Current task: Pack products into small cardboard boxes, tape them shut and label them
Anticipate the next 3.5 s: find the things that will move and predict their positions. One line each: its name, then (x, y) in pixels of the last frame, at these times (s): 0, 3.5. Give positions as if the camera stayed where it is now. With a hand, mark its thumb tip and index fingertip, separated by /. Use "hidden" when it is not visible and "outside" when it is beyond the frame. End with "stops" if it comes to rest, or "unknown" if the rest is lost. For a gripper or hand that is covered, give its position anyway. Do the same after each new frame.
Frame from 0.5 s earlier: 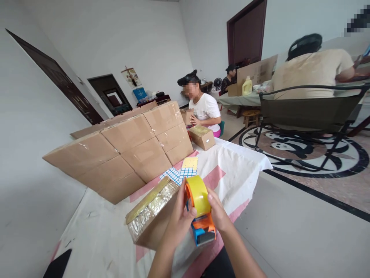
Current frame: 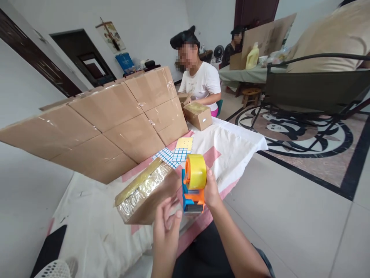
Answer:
orange and blue tape dispenser with yellow roll: (194, 184) (192, 197)
left hand: (180, 204)/(175, 195) (177, 169)/(175, 166)
right hand: (207, 166)/(190, 166) (196, 166)/(189, 171)

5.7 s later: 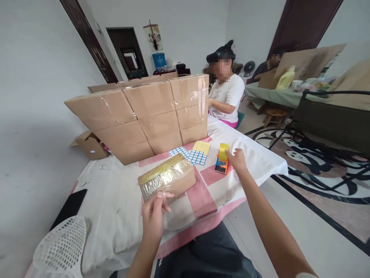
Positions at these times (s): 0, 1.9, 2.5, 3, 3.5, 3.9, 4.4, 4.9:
half-used yellow sheet of blue-edged labels: (199, 152) (199, 152) (199, 152) (195, 157) (200, 153) (204, 162) (198, 161) (198, 161)
left hand: (161, 192)/(171, 196) (172, 189)/(168, 183) (196, 158)/(188, 156) (200, 163)/(193, 155) (200, 161)/(196, 150) (198, 163)/(203, 155) (194, 161)/(193, 157) (190, 162)/(190, 158)

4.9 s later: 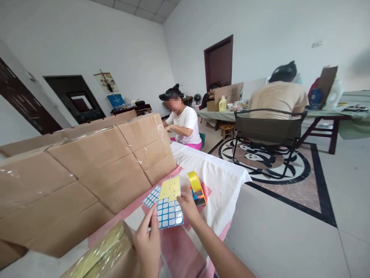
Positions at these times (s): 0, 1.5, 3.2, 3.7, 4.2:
small taped cardboard box: (104, 256) (104, 256) (138, 206) (206, 158) (187, 149)
half-used yellow sheet of blue-edged labels: (170, 202) (177, 190) stops
left hand: (156, 213)/(156, 206) (157, 246)/(155, 243) unknown
right hand: (175, 196)/(174, 200) (165, 230)/(165, 234) (171, 228)/(168, 189) (216, 168)/(219, 160) (191, 167)/(203, 153)

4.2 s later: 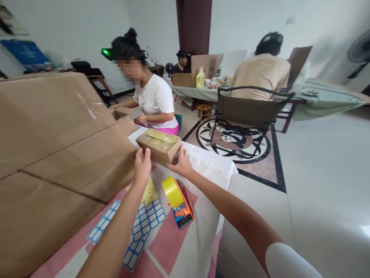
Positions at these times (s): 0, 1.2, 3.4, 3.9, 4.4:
small taped cardboard box: (159, 146) (130, 152) stops
right hand: (166, 168)/(182, 144) (89, 271)/(85, 265) unknown

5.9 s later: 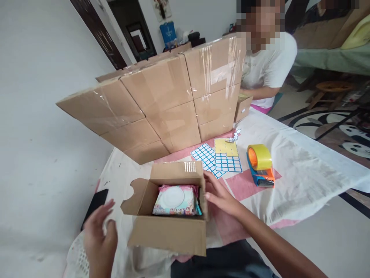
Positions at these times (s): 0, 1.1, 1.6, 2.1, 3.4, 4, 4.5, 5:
orange and blue tape dispenser with yellow roll: (261, 165) (261, 165) (261, 165) (252, 169) hidden (255, 264) (259, 177) (259, 169)
small cardboard box with tape-covered flaps: (171, 207) (174, 195) (178, 190) (175, 194) stops
strip of clear tape: hidden hidden hidden hidden hidden hidden (225, 214) (227, 230)
right hand: (205, 192)/(200, 172) (200, 197)/(194, 180) (253, 174)/(266, 161) (252, 166)/(249, 162) unknown

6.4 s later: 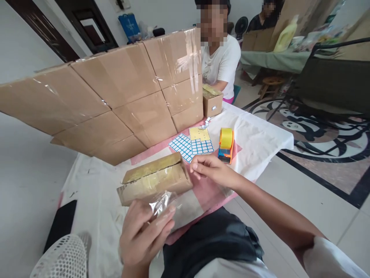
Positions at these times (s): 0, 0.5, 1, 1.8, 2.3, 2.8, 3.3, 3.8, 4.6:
strip of clear tape: hidden (177, 189) (177, 188) (158, 201) (158, 202) (160, 207) (157, 210) (154, 212) (150, 212)
right hand: (189, 166)/(192, 175) (167, 182)/(177, 184) (169, 174)/(182, 182) (158, 190)/(163, 194) (167, 208)/(166, 206) (167, 208)/(167, 209) (165, 208)/(165, 211) (167, 204)/(168, 208) (161, 203)/(162, 206)

